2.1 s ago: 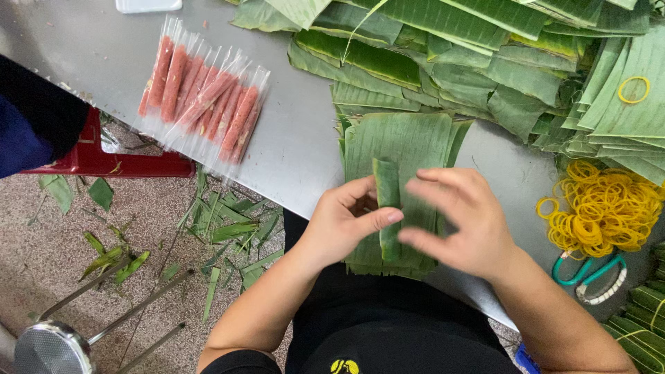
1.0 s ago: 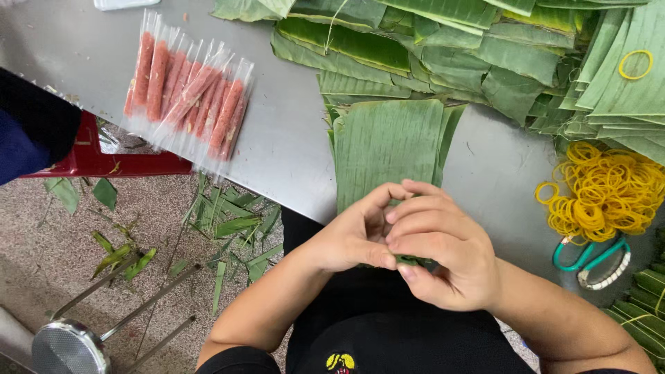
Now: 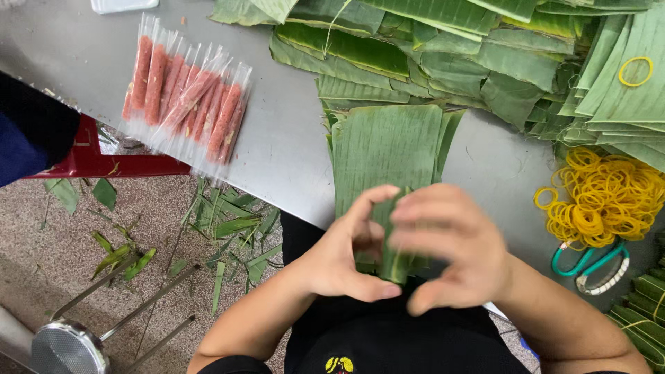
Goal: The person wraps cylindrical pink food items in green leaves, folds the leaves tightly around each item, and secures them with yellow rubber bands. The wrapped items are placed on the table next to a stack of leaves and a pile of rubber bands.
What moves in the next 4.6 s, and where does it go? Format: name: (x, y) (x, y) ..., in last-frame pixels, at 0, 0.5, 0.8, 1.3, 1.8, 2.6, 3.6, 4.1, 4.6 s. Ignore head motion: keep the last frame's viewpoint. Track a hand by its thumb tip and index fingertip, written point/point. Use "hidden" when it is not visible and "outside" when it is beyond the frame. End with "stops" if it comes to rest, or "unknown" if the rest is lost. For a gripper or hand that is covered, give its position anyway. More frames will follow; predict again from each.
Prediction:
banana leaf parcel: (397, 239) (402, 236) (410, 244) (414, 247) (390, 238) (372, 204) (399, 213) (401, 250) (294, 137)
yellow rubber band: (635, 72) (635, 72) (635, 72) (635, 72) (531, 139) (380, 236) (423, 237) (422, 253) (295, 137)
left hand: (395, 291)/(397, 195) (395, 260)/(403, 213) (393, 238)/(419, 251) (420, 279)/(396, 220) (391, 297)/(377, 192) (384, 257)/(368, 159) (416, 251)/(388, 169) (392, 300)/(416, 201) (308, 175)/(275, 103)
right hand: (412, 305)/(400, 242) (417, 227)/(404, 221) (417, 261)/(404, 253) (417, 224)/(413, 214) (553, 134)/(558, 134) (398, 266)/(400, 261) (417, 263)/(380, 229) (434, 203)/(408, 212) (488, 76)/(507, 29)

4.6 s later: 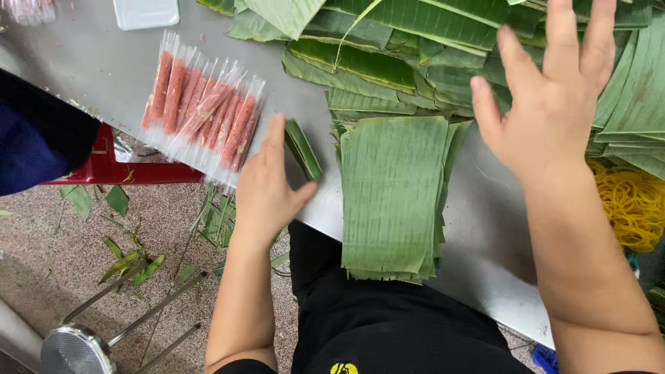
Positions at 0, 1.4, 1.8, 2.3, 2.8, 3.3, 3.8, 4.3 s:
banana leaf parcel: (302, 150) (291, 122) stops
torn banana leaf piece: hidden (397, 141) (248, 122) (460, 193) (393, 271) (400, 219) (393, 191) (398, 190)
pink sausage in plastic sleeve: (205, 110) (205, 110) (205, 110) (205, 110) (205, 110) (205, 110) (205, 110) (237, 106)
left hand: (314, 185)/(283, 117) (373, 186)/(391, 190) (276, 143)/(309, 137) (404, 217)/(420, 212) (415, 245)/(415, 237) (367, 237)/(340, 234) (264, 152)/(260, 150) (256, 128)/(244, 118)
right hand: (487, 91)/(504, 47) (422, 184)/(397, 183) (556, 208)/(540, 190) (474, 175)/(457, 153) (404, 238)/(415, 209) (444, 222)/(440, 201) (384, 237)/(371, 223) (383, 240)/(377, 216)

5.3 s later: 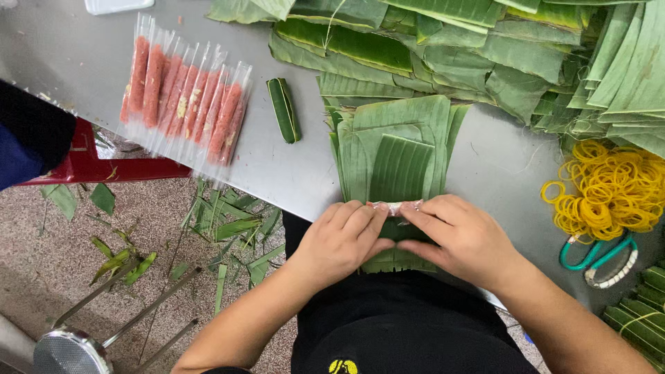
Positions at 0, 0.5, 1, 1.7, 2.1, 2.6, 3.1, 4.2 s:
torn banana leaf piece: (398, 177) (399, 167) (396, 168) (390, 201) (395, 182) (394, 179) hidden hidden
banana leaf wrapper: (400, 112) (400, 112) (400, 112) (397, 148) (397, 148) (395, 145) (396, 152) (402, 118)
pink sausage in plastic sleeve: (397, 208) (385, 194) (374, 181) (367, 213) hidden hidden hidden hidden
left hand: (387, 242)/(381, 208) (395, 219)/(394, 196) (390, 244)/(385, 237) (369, 268)/(376, 245) (382, 208)/(382, 198) (384, 220)/(385, 201) (390, 204)/(387, 185) (386, 137)/(395, 103)
right hand: (407, 246)/(405, 213) (409, 218)/(407, 197) (415, 200)/(402, 179) (416, 264)/(394, 213) (401, 210)/(407, 195) (401, 219)/(396, 193) (406, 198)/(400, 173) (414, 135)/(410, 102)

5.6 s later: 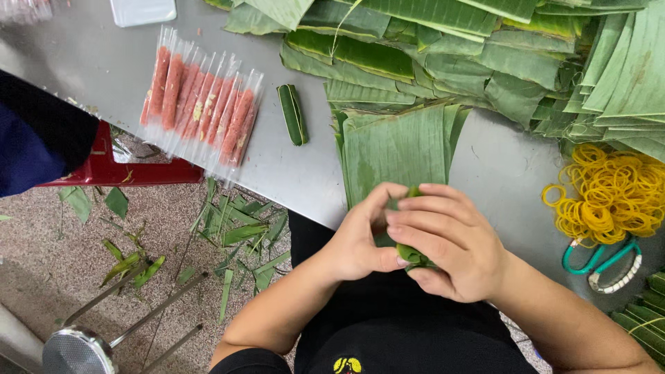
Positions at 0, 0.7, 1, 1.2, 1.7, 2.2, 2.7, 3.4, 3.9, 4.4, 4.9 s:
banana leaf wrapper: (412, 244) (404, 234) (427, 244) (430, 254) (426, 239) (422, 234) (409, 228) (401, 224) (396, 225) (406, 231) (392, 204)
pile of yellow rubber bands: (609, 194) (609, 194) (609, 194) (609, 194) (609, 194) (530, 163) (531, 172) stops
teal-handled scissors: (605, 260) (605, 260) (605, 260) (605, 260) (605, 260) (605, 260) (603, 231) (636, 228) stops
yellow rubber band: hidden hidden hidden hidden hidden hidden (524, 117) (522, 115) (536, 119) (466, 167) (394, 217)
left hand: (404, 261)/(408, 199) (403, 281)/(402, 195) (404, 258)/(433, 216) (415, 284)/(426, 213) (419, 277)/(414, 199) (417, 276)/(410, 200) (405, 268)/(393, 193) (396, 261)/(385, 190) (402, 263)/(380, 182) (396, 280)/(407, 178) (399, 245)/(368, 161)
right hand: (406, 269)/(393, 231) (426, 241)/(421, 194) (445, 228)/(428, 215) (439, 219)/(426, 215) (663, 157)/(659, 156) (537, 166)/(545, 159) (599, 184)/(641, 166) (524, 131)/(531, 126) (532, 127)/(540, 128) (439, 213)/(436, 209) (420, 254)/(417, 253)

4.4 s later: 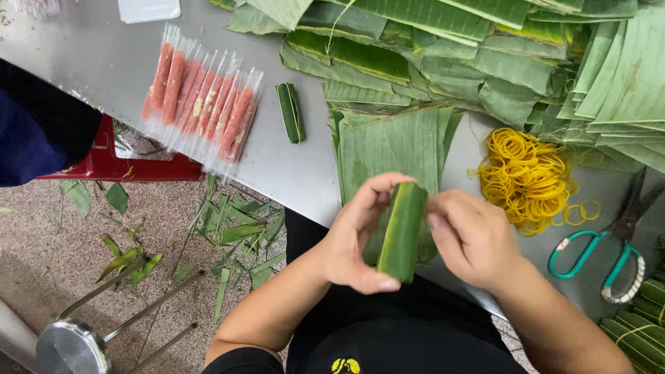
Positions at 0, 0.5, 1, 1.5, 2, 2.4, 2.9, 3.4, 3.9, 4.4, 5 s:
banana leaf wrapper: (402, 233) (389, 206) (323, 169) (382, 215) (393, 240) (298, 158) (268, 148) stops
yellow rubber band: (462, 173) (390, 220) (372, 218) (402, 233) (410, 240) (299, 161) hidden hidden hidden hidden hidden
banana leaf piece with rib: hidden hidden hidden hidden hidden hidden (405, 78) (169, 137) (298, 141) (269, 127) (406, 174)
left hand: (392, 281)/(404, 182) (394, 248)/(366, 164) (344, 207)/(351, 147) (400, 252)/(367, 177) (395, 287)/(406, 194) (322, 184)/(270, 127) (303, 156)/(291, 122) (183, 130)/(213, 112) (295, 157)/(277, 132) (298, 167)/(275, 143) (362, 187)/(364, 184)
right hand: (434, 217)/(432, 212) (416, 257)/(412, 256) (404, 282)/(405, 265) (405, 242)/(375, 220) (413, 218)/(396, 211) (475, 77)/(484, 52) (448, 21)/(444, 12) (641, 118)/(614, 132) (428, 200)/(431, 224) (466, 173)/(442, 153) (402, 233)/(388, 221)

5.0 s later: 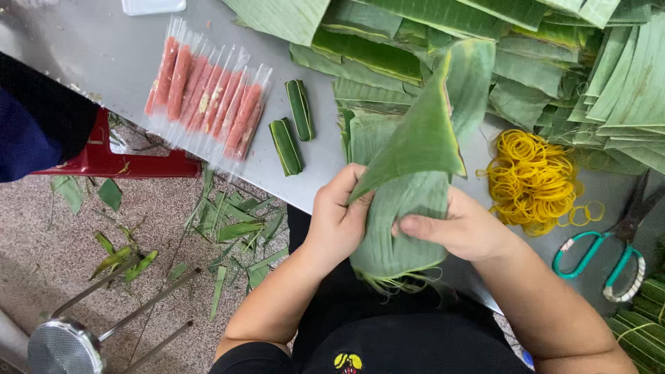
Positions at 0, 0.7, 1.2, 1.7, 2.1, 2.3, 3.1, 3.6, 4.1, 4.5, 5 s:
banana leaf piece with rib: (416, 171) (447, 186) (392, 254) (402, 188) (399, 180) (401, 179) (407, 180) (413, 163) (402, 153) (398, 183) (394, 172)
pink sausage in plastic sleeve: (243, 117) (243, 117) (243, 117) (243, 117) (254, 94) (269, 115) (401, 205) hidden hidden hidden hidden
banana leaf wrapper: (369, 140) (369, 140) (369, 140) (369, 140) (369, 140) (369, 140) (369, 140) (369, 140) (369, 140) (400, 144) (394, 153)
left hand: (370, 184)/(371, 181) (401, 234)/(417, 222) (409, 228)/(415, 218) (351, 181)/(351, 160) (257, 108)/(244, 99) (288, 135)/(273, 116) (386, 208)/(373, 213) (399, 187)/(401, 162) (390, 180)/(390, 165) (382, 261)/(393, 239) (391, 198)/(390, 188)
right hand: (412, 231)/(397, 219) (439, 182)/(449, 134) (407, 255)/(415, 214) (439, 224)/(428, 201) (395, 222)/(378, 204) (383, 237)/(383, 199) (413, 217)/(420, 206) (413, 203)/(413, 188) (411, 186)/(405, 170) (415, 211)/(407, 190) (415, 204)/(420, 177)

